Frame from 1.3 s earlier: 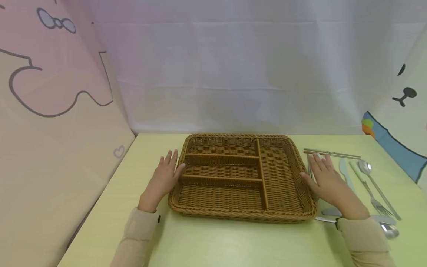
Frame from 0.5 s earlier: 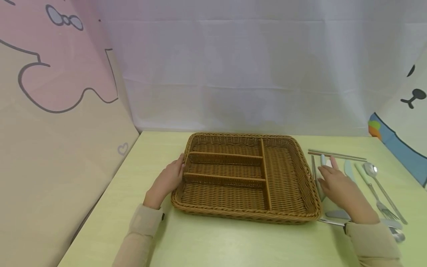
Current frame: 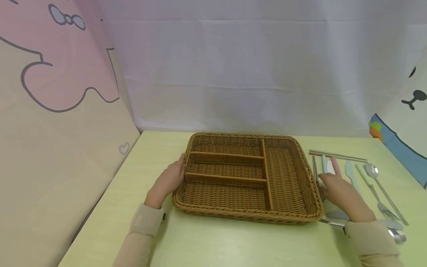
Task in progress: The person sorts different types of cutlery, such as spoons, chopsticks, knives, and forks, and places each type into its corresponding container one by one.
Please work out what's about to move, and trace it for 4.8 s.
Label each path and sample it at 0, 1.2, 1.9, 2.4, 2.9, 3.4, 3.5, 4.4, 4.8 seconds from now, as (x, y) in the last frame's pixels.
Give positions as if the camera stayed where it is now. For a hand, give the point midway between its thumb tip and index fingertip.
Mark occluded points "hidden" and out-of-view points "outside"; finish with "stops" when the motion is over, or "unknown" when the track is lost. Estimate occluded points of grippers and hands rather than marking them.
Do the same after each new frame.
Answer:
metal chopstick: (317, 176) (318, 171) (317, 170) (318, 171) (320, 174) (322, 174) (322, 172) (283, 167) (263, 164)

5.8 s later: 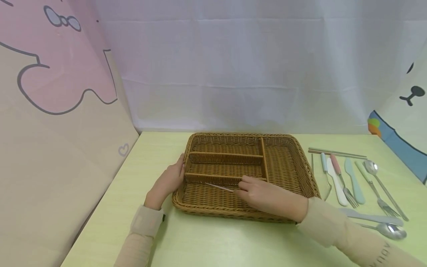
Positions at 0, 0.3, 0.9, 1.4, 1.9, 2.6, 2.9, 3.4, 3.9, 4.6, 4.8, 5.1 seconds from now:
metal chopstick: (233, 191) (231, 196) (230, 202) stops
right hand: (241, 195) (238, 198) (239, 200) (245, 206) (247, 202) (264, 178) (281, 165) (307, 161) (324, 167) (326, 176) stops

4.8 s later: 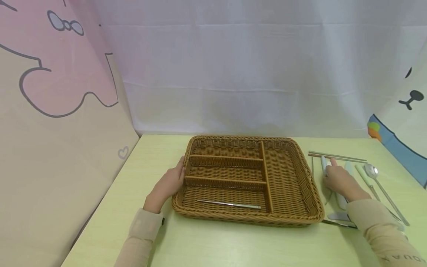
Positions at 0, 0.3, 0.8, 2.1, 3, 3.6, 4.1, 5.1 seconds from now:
fork with light blue handle: (324, 170) (325, 169) (325, 170) (317, 155) (280, 151) (252, 155) (237, 165) (227, 177)
right hand: (327, 179) (327, 179) (329, 178) (320, 158) (285, 154) (256, 159) (241, 167) (235, 180)

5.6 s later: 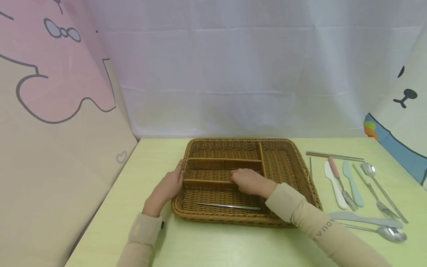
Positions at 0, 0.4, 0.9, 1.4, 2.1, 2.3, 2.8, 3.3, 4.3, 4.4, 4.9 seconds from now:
metal chopstick: (311, 173) (311, 173) (311, 173) (311, 173) (311, 173) (311, 173) (311, 173) (311, 173) (316, 180) stops
right hand: (234, 185) (234, 184) (235, 180) (241, 170) (270, 157) (280, 155) (303, 157) (310, 168) (313, 173) stops

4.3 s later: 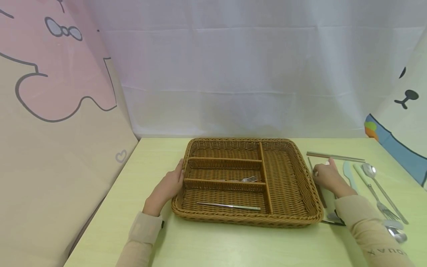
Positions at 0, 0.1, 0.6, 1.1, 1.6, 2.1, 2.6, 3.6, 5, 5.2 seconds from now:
metal chopstick: (316, 180) (316, 180) (316, 179) (318, 177) (320, 170) (319, 165) (308, 160) (267, 166) (233, 191) (233, 192)
right hand: (314, 174) (314, 174) (313, 174) (314, 171) (317, 169) (316, 163) (306, 160) (272, 168) (238, 197) (238, 198)

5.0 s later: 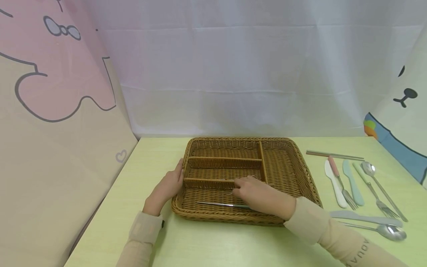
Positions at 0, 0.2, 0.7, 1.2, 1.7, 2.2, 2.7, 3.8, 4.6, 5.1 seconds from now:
metal chopstick: (234, 190) (234, 191) (233, 194) (234, 195) (231, 199) stops
right hand: (238, 196) (238, 197) (241, 203) (241, 204) (241, 205) (243, 197) (257, 183) (308, 164) (329, 173) (332, 179)

